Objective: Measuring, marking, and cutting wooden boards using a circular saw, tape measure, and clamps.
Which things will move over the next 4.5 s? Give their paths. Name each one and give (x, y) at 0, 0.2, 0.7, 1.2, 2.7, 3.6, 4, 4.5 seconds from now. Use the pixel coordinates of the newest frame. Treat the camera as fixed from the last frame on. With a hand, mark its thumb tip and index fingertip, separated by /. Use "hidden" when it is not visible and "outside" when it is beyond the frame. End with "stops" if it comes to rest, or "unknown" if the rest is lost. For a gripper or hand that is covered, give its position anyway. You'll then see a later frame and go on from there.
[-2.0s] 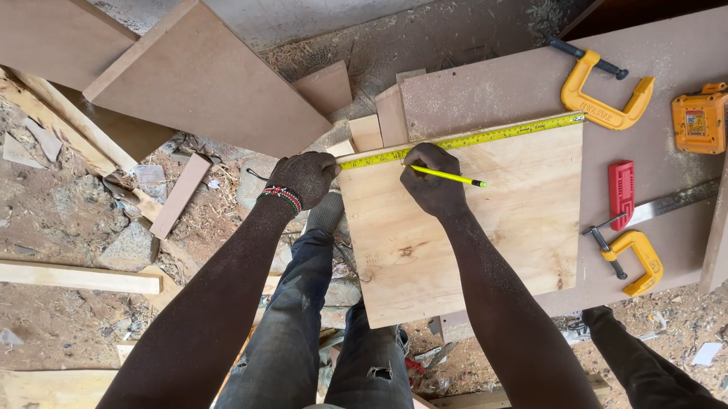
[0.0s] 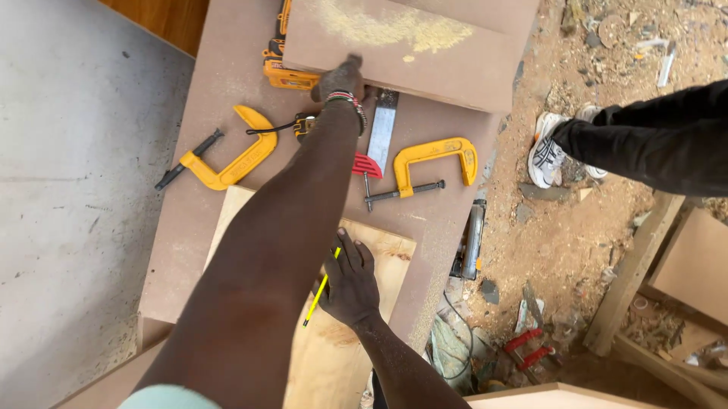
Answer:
neon yellow pencil: (321, 289) (335, 255) (351, 246) (395, 358) (365, 383) stops
brown MDF strip with sawdust patch: (398, 48) (394, 73) (186, 349) outside (247, 355) (238, 362) (240, 354) (249, 344)
left hand: (348, 54)/(330, 85) (348, 83)/(334, 91) (131, 350)/(127, 342) (189, 362)/(166, 352) (199, 301)/(204, 295) (186, 311)/(181, 329) (182, 316)/(180, 320) (187, 307)/(190, 319)
right hand: (315, 281)/(320, 246) (319, 282)/(322, 249) (337, 261)/(336, 245) (395, 342)/(390, 338) (353, 388)/(364, 384) (357, 383)/(363, 388) (356, 382)/(362, 382) (354, 385)/(359, 381)

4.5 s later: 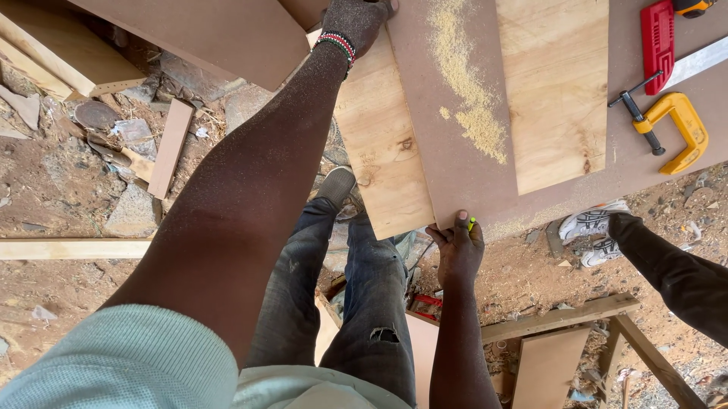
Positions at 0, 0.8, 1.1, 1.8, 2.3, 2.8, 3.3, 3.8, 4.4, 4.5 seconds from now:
neon yellow pencil: (471, 224) (467, 228) (466, 228) (470, 228) (624, 199) (650, 153) (679, 229) (610, 361) (454, 319) (450, 314)
brown MDF strip with sawdust patch: (457, 97) (456, 98) (454, 98) (456, 99) (429, 110) stops
yellow C-clamp: (676, 123) (676, 123) (676, 123) (676, 123) (676, 123) (655, 128) (668, 216) (592, 305) (464, 282) (470, 285)
left hand: (394, 2)/(377, 16) (392, 3)/outside (390, 3)/(373, 5) (389, 7)/(372, 15) (318, 93)/(278, 80) (351, 178)/(346, 182) (364, 183)/(356, 183) (332, 176)/(331, 170) (444, 237)/(417, 236) (468, 287)/(413, 286)
right hand: (464, 214)/(455, 216) (464, 216)/(457, 228) (463, 215)/(454, 223) (464, 218)/(456, 227) (636, 176)/(622, 182) (672, 151)/(684, 120) (665, 232)/(691, 227) (578, 314)/(591, 313) (467, 293)/(468, 285) (464, 289)/(466, 280)

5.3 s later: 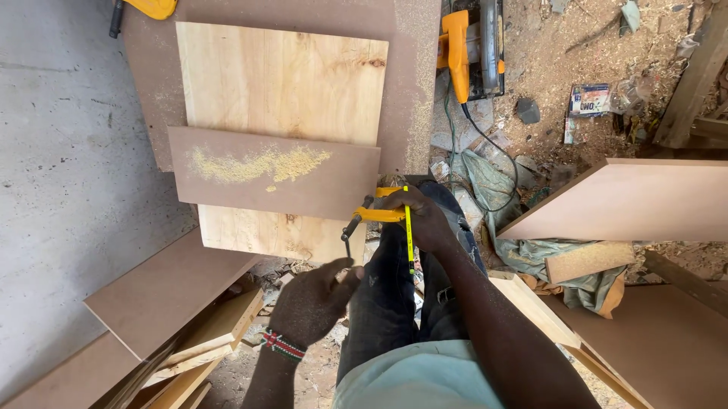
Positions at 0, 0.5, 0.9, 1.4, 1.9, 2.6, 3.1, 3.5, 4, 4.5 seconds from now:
neon yellow pencil: (408, 232) (413, 225) (411, 223) (401, 223) (400, 222) (397, 223) (396, 226) (402, 230) (402, 210) (401, 230)
yellow C-clamp: (380, 212) (379, 208) (379, 208) (370, 207) (373, 206) (367, 207) (377, 210) (371, 210) (363, 211) (372, 211)
left hand: (362, 271)/(353, 268) (399, 268)/(401, 231) (353, 230)/(316, 214) (344, 239)/(312, 207) (352, 231)/(336, 186) (340, 208)/(295, 199) (368, 214)/(378, 180) (393, 216)/(388, 194) (369, 189)/(346, 198) (369, 234)/(345, 195)
right hand: (385, 216)/(382, 210) (388, 212)/(385, 208) (383, 204)/(375, 196) (379, 201)/(370, 191) (372, 202)/(369, 194) (377, 205)/(372, 202) (365, 202)/(366, 203) (366, 212)/(370, 199) (373, 203)/(378, 204) (369, 212)/(366, 214)

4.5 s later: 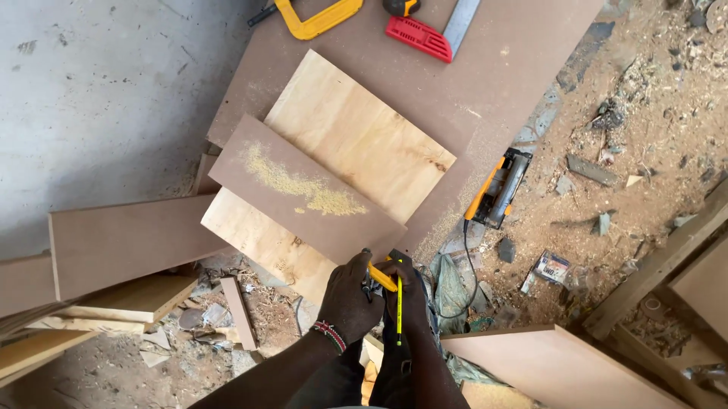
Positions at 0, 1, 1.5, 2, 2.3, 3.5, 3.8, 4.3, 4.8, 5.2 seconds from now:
neon yellow pencil: (399, 307) (313, 27) (311, 36) (306, 55) (207, 138) (192, 183) (198, 180) (206, 183) (132, 130) (197, 183)
yellow C-clamp: (313, 17) (302, 4) outside (236, 96) (144, 179) (160, 185) (167, 182) (198, 174) (182, 167) (143, 178)
left hand: (371, 296)/(368, 253) (356, 283)/(346, 254) (332, 297)/(313, 275) (236, 164)/(219, 159) (226, 158)/(241, 173) (233, 161)/(236, 157) (224, 162)/(223, 152) (234, 162)/(233, 151) (214, 164)/(220, 154) (218, 164)/(222, 157)
right hand: (380, 277)/(376, 278) (303, 16)/outside outside (292, 78)/(275, 64) (200, 150)/(194, 135) (190, 175)/(184, 175) (199, 174)/(196, 171) (205, 173)/(205, 173) (115, 139)/(132, 131) (169, 179)/(197, 177)

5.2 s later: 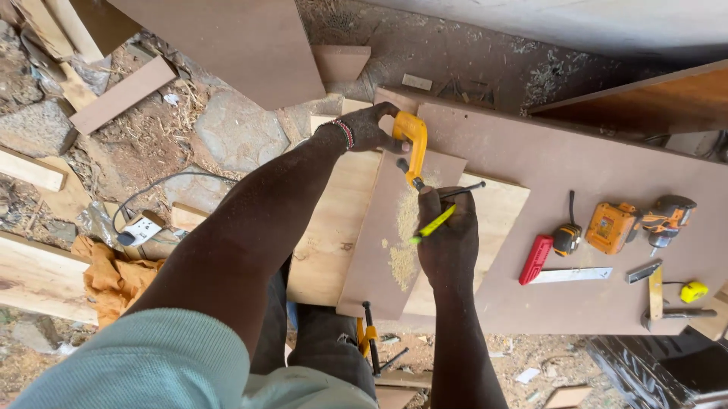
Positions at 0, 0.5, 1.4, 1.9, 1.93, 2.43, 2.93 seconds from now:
neon yellow pencil: (435, 224) (417, 236) (451, 255) (414, 194) (416, 183) (441, 208) (346, 256)
yellow C-clamp: (415, 148) (417, 159) (414, 167) (406, 156) (406, 154) (416, 159) (407, 151)
left hand: (414, 159)/(403, 129) (408, 160)/(402, 136) (408, 162)/(401, 135) (388, 149)/(389, 127) (387, 147)/(390, 125) (396, 149)/(396, 125) (410, 151)/(404, 127)
right hand: (427, 187)/(428, 202) (424, 215)/(412, 203) (441, 218)/(450, 213) (414, 186)/(429, 198) (412, 185)/(427, 199) (431, 195)/(452, 199) (366, 209)/(357, 215)

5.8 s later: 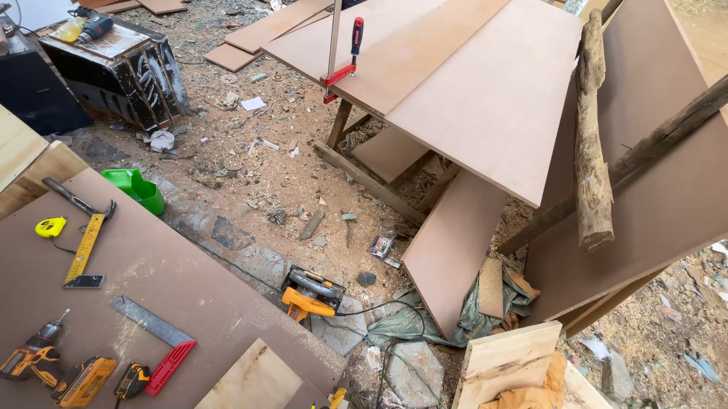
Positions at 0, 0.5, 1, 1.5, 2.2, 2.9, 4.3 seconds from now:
neon yellow pencil: hidden hidden (388, 378) (439, 406) outside (518, 318) outside

